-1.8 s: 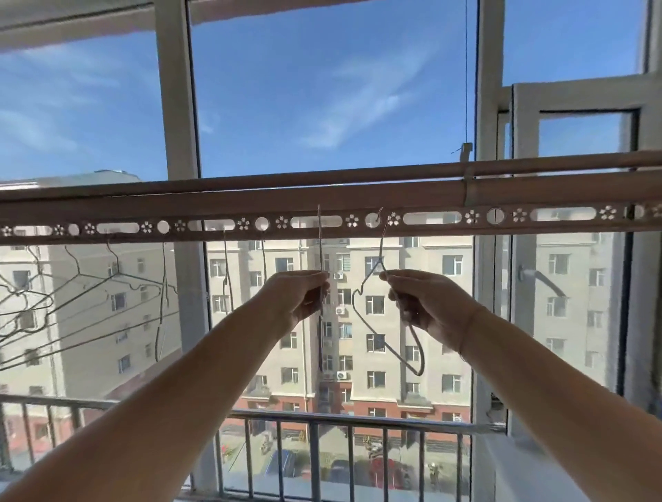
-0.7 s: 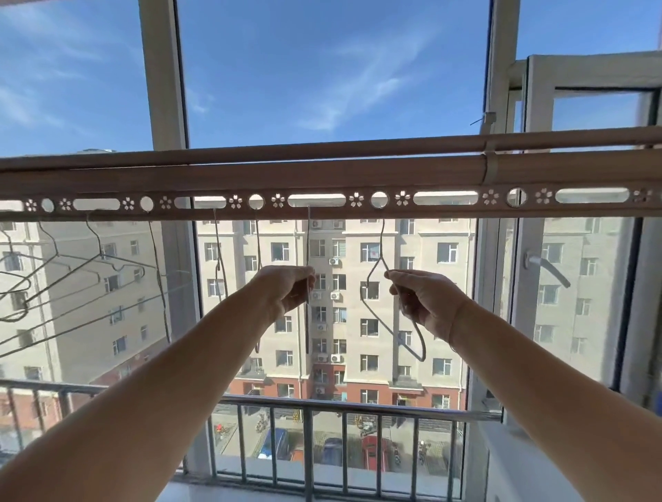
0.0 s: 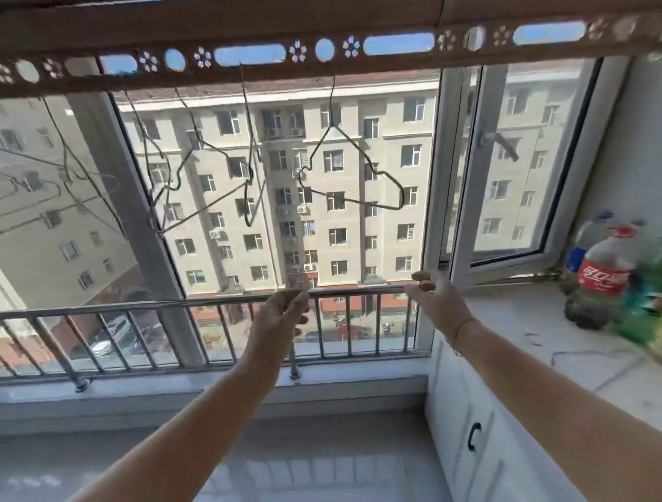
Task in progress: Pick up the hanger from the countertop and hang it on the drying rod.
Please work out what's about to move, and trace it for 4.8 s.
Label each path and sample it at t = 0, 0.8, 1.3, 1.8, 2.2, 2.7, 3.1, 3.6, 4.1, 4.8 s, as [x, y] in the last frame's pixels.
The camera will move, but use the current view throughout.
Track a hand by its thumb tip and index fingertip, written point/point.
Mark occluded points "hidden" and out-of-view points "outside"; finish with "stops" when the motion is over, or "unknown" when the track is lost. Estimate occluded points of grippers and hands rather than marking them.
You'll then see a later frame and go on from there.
lilac wire hanger: hidden [581, 377] [581, 377] [581, 377] [577, 374] [573, 373] [580, 372] [573, 358] [522, 264] [420, 169]
pale pink wire hanger: hidden outside outside outside outside [661, 448] outside outside [619, 278] [494, 151]
left hand: [306, 295]/[312, 295] [538, 395]/[533, 391] [561, 385]/[556, 385] [553, 370]/[552, 373] [549, 376]/[546, 377] [552, 363]/[554, 368] [585, 363]/[586, 366] [588, 341]/[594, 343] [533, 230]/[540, 231] [430, 130]/[434, 131]
right hand: [406, 285]/[409, 279] [641, 450]/[657, 446] outside outside outside outside outside outside [613, 236]/[594, 237] [499, 106]/[492, 108]

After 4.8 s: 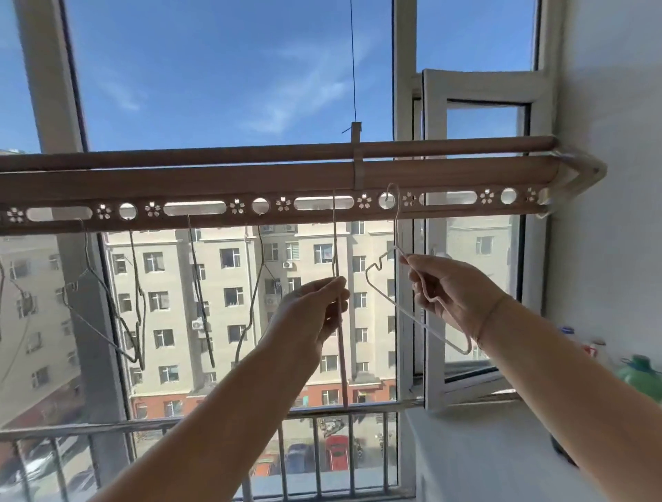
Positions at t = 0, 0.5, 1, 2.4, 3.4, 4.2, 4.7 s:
lilac wire hanger: [340, 316] [331, 309] [324, 313] hidden hidden hidden hidden
pale pink wire hanger: [412, 298] [409, 294] [398, 298] hidden hidden hidden hidden
left hand: [344, 283]/[350, 283] [338, 280]/[339, 279] [335, 290]/[335, 293] outside outside outside outside
right hand: [407, 262]/[400, 265] [403, 263]/[395, 265] [394, 267]/[389, 271] outside unknown

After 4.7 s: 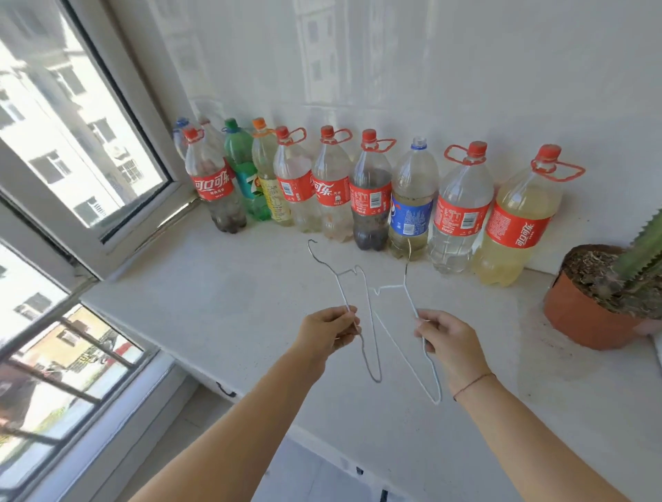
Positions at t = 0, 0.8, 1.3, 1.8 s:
light blue wire hanger: [357, 316] outside outside outside
light blue wire hanger: [405, 331] [81, 83] outside outside
left hand: [352, 317]/[358, 313] outside outside outside
right hand: [418, 323]/[411, 315] [40, 17]/[23, 15] outside outside

